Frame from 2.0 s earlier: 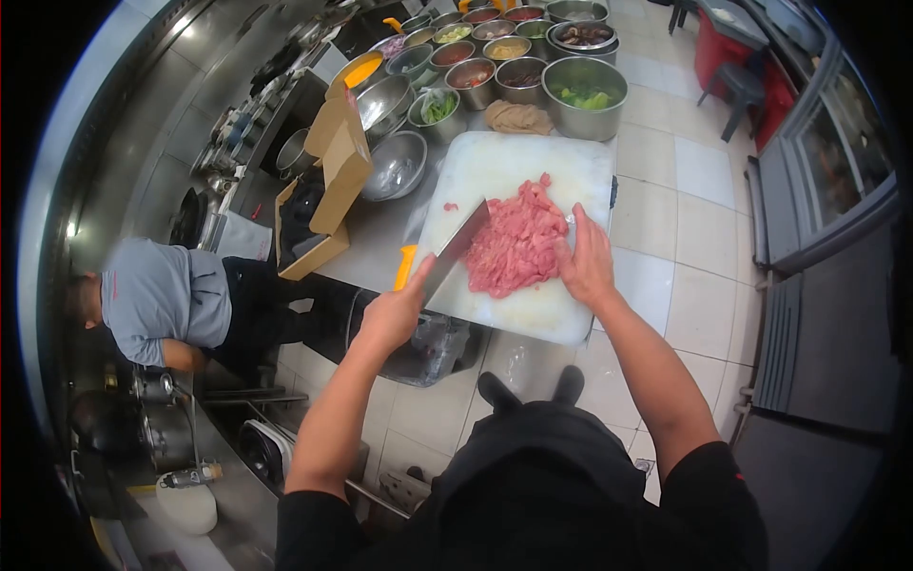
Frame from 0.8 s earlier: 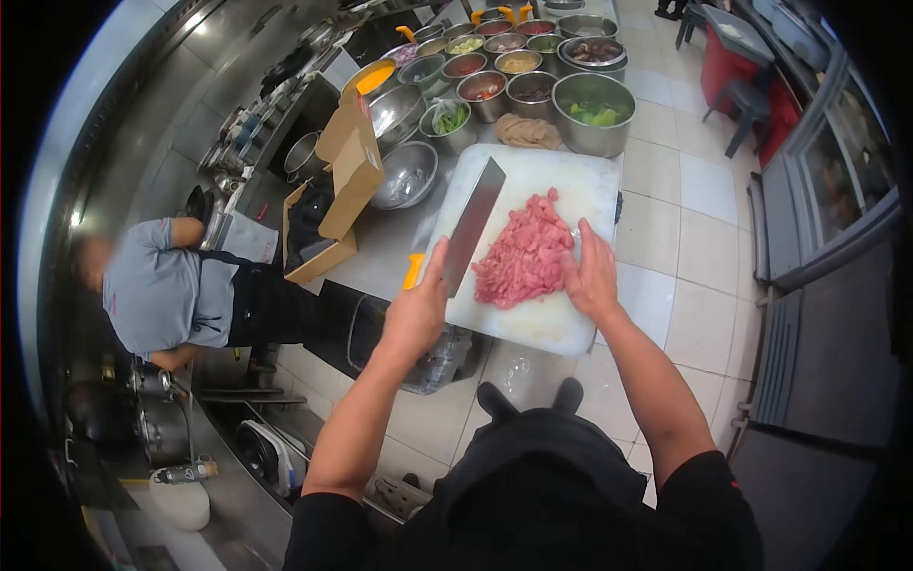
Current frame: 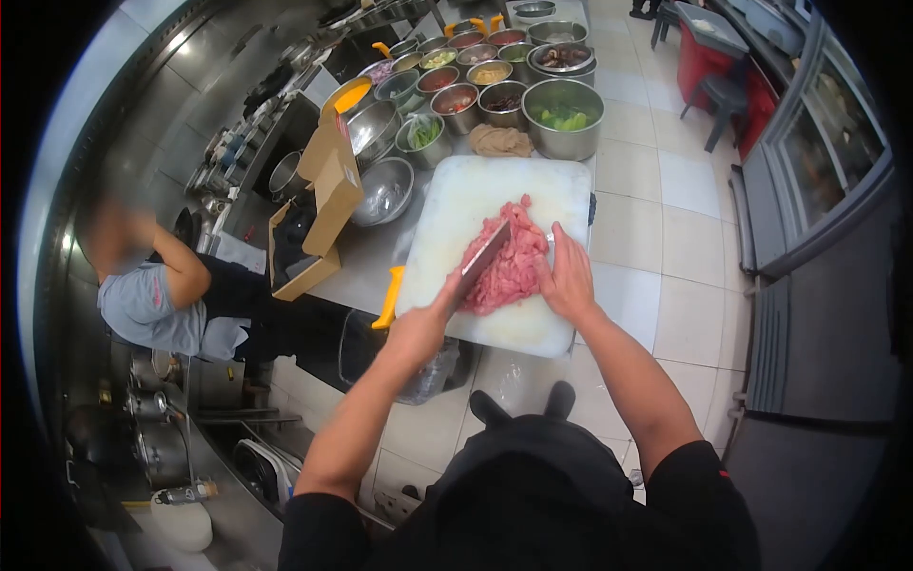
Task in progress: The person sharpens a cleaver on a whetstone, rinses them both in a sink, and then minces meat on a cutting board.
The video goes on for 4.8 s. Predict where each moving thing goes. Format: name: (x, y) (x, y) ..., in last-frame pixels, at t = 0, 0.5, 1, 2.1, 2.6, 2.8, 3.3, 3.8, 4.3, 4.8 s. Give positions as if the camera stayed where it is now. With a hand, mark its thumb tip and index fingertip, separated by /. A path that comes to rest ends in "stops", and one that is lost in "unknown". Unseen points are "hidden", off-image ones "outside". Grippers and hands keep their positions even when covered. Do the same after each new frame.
steel cleaver: (484, 258) (475, 263) (458, 268) (438, 288) (455, 280) (454, 256) (462, 259) (467, 253) (494, 271) (485, 271)
left hand: (441, 312)/(448, 268) (438, 306)/(442, 262) (426, 311)/(431, 268) (411, 351)/(406, 302) (426, 340)/(421, 286) (435, 339)/(434, 281) (433, 331)/(434, 281) (434, 320)/(435, 266) (449, 322)/(465, 275) (438, 323)/(451, 277)

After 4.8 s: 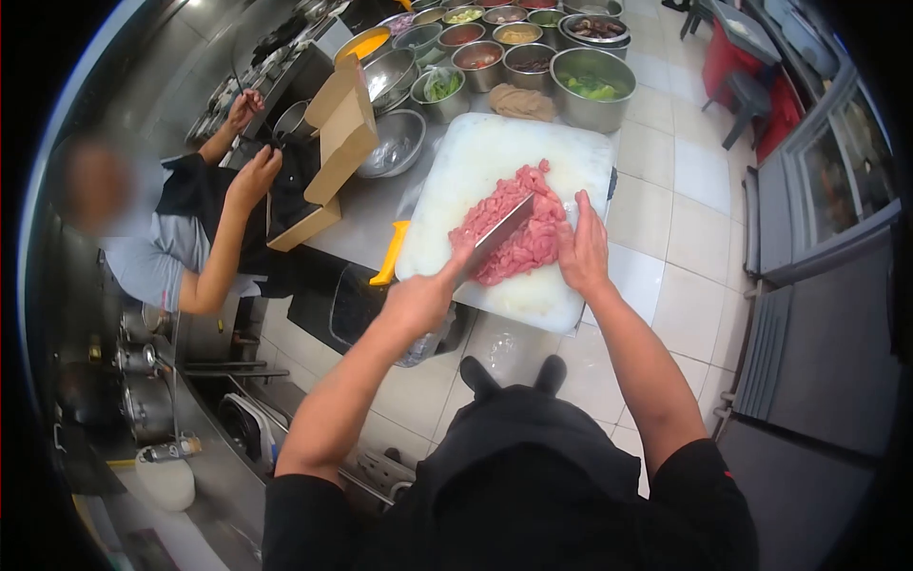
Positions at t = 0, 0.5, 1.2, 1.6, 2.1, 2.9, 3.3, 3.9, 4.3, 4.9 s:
steel cleaver: (499, 233) (488, 237) (481, 230) (473, 210) (472, 193) (477, 197) (464, 199) (449, 218) (449, 232) (412, 226)
left hand: (444, 284)/(462, 235) (440, 285)/(455, 236) (435, 278)/(445, 231) (430, 277)/(445, 233) (433, 257)/(438, 211) (436, 255)/(437, 211) (419, 249)/(421, 201) (408, 270)/(407, 223) (407, 274)/(409, 226) (387, 279)/(383, 239)

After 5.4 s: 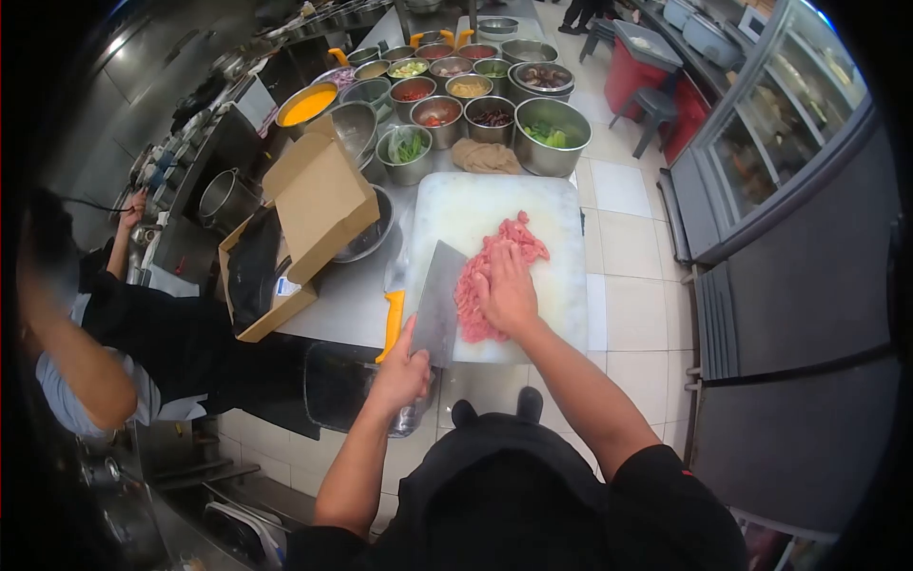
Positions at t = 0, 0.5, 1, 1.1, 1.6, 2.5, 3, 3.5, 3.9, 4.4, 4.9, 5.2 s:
steel cleaver: (438, 300) (451, 282) (497, 290) (497, 282) (501, 287) (473, 255) (475, 251) (468, 255) (470, 281) (472, 281) (483, 299) (479, 278)
left hand: (427, 356)/(413, 320) (423, 354)/(419, 300) (460, 334)/(465, 288) (461, 332)/(467, 282) (463, 331)/(465, 284) (441, 321)/(449, 276) (438, 322)/(444, 275) (434, 321)/(442, 275) (434, 323)/(444, 280) (435, 323)/(443, 278) (442, 345)/(450, 297) (442, 339)/(439, 289)
right hand: (482, 273)/(500, 241) (535, 287)/(553, 256) (555, 302)/(575, 271) stops

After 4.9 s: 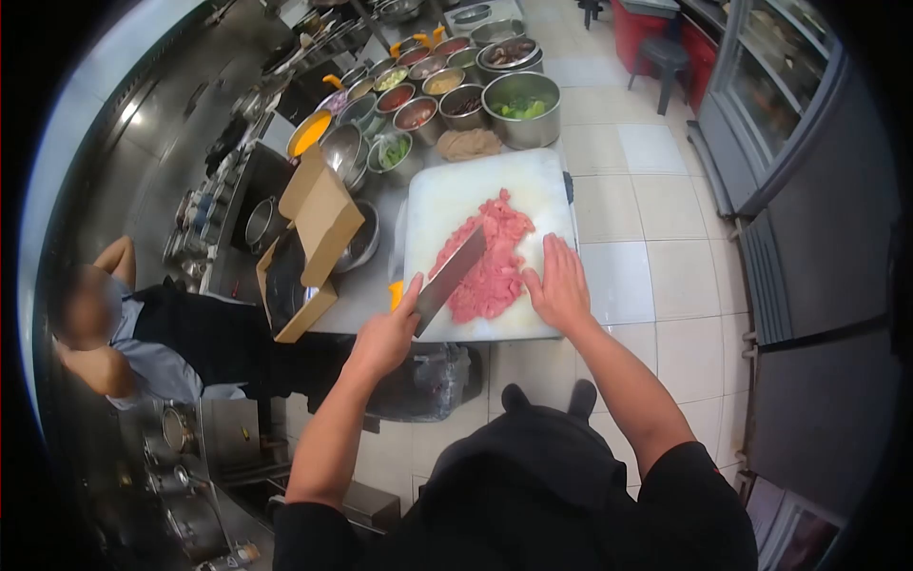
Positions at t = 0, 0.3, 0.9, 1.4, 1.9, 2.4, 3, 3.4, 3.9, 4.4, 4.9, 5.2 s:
steel cleaver: (449, 277) (441, 258) (450, 249) (540, 265) (551, 237) (519, 234) (529, 231) stops
left hand: (416, 323)/(418, 279) (413, 318)/(404, 273) (421, 305)/(422, 270) (555, 356)/(548, 323) (452, 359)/(429, 329) (449, 368)/(431, 329) (549, 245)/(570, 185) (675, 92)/(684, 83) (795, 312)/(805, 291) (757, 500)/(798, 481) (723, 471)/(754, 444) (713, 458)/(739, 435)
right hand: (527, 270)/(551, 237) (526, 271)/(550, 238) (526, 275)/(551, 244) (536, 306)/(524, 312) (577, 286)/(580, 283) (556, 283)/(558, 281) (551, 277)/(554, 278) stops

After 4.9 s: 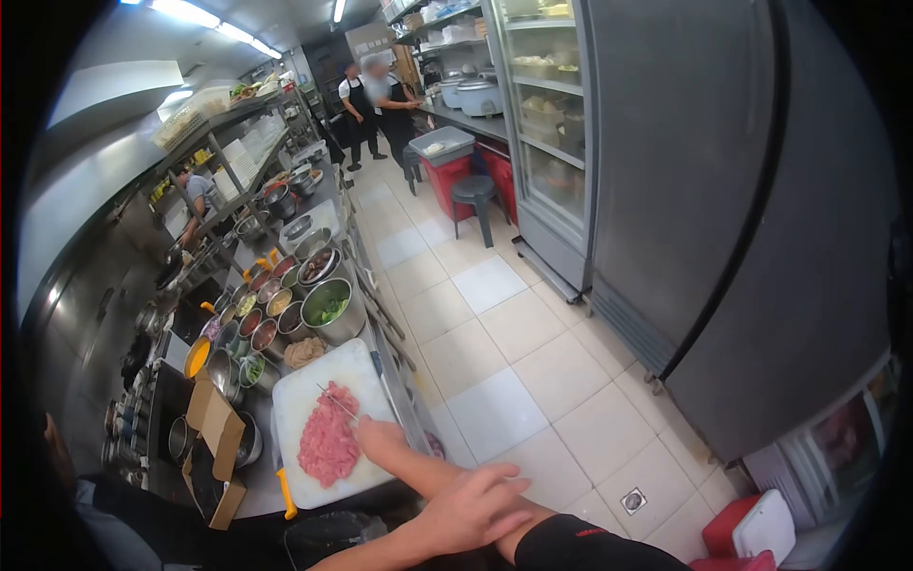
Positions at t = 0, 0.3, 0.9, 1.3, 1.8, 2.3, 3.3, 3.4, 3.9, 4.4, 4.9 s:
left hand: (522, 514)/(527, 482) (503, 508)/(505, 482) (462, 490)/(471, 471) (459, 482)/(463, 461) (337, 276)/(312, 222) (325, 210)/(279, 159) (442, 483)/(418, 443) (392, 482)/(370, 453) (335, 514)/(299, 489) (326, 510)/(299, 482) (288, 507)/(281, 490)

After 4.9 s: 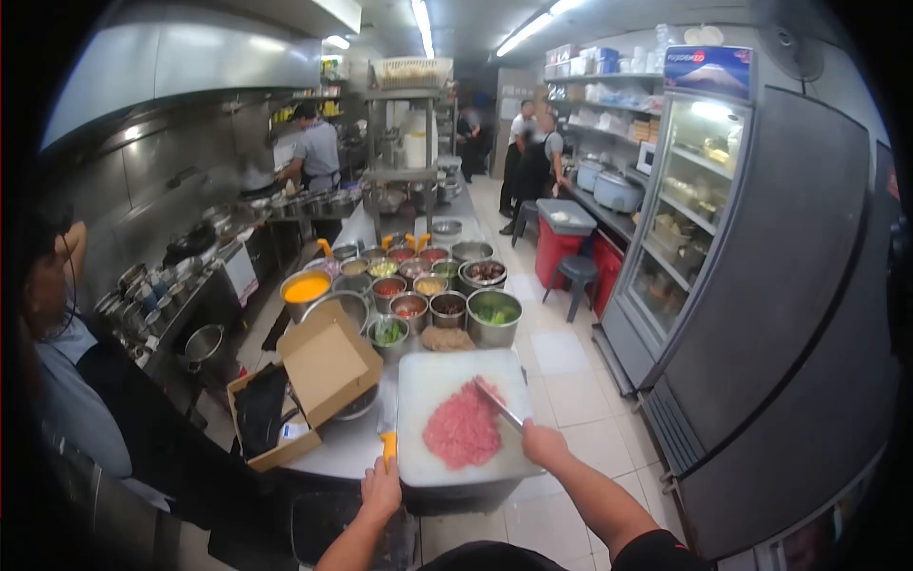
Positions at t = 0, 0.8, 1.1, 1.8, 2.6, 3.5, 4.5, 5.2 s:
steel cleaver: (498, 404) (499, 411) (501, 409) (508, 403) (509, 400) hidden (512, 403) (537, 373)
left hand: (393, 478)/(390, 459) (537, 317)/(518, 258) (755, 513)/(776, 504) (487, 463)/(467, 436) (446, 473)/(429, 456) (707, 398)/(690, 353) (511, 430)/(491, 400) (438, 487)/(415, 464)
right hand: (528, 434)/(530, 431) (516, 430)/(515, 432) (534, 414)/(532, 415) (524, 430)/(524, 427) (534, 426)/(533, 424) (539, 429)/(536, 428) (540, 427)/(541, 424) (558, 390)/(556, 397)

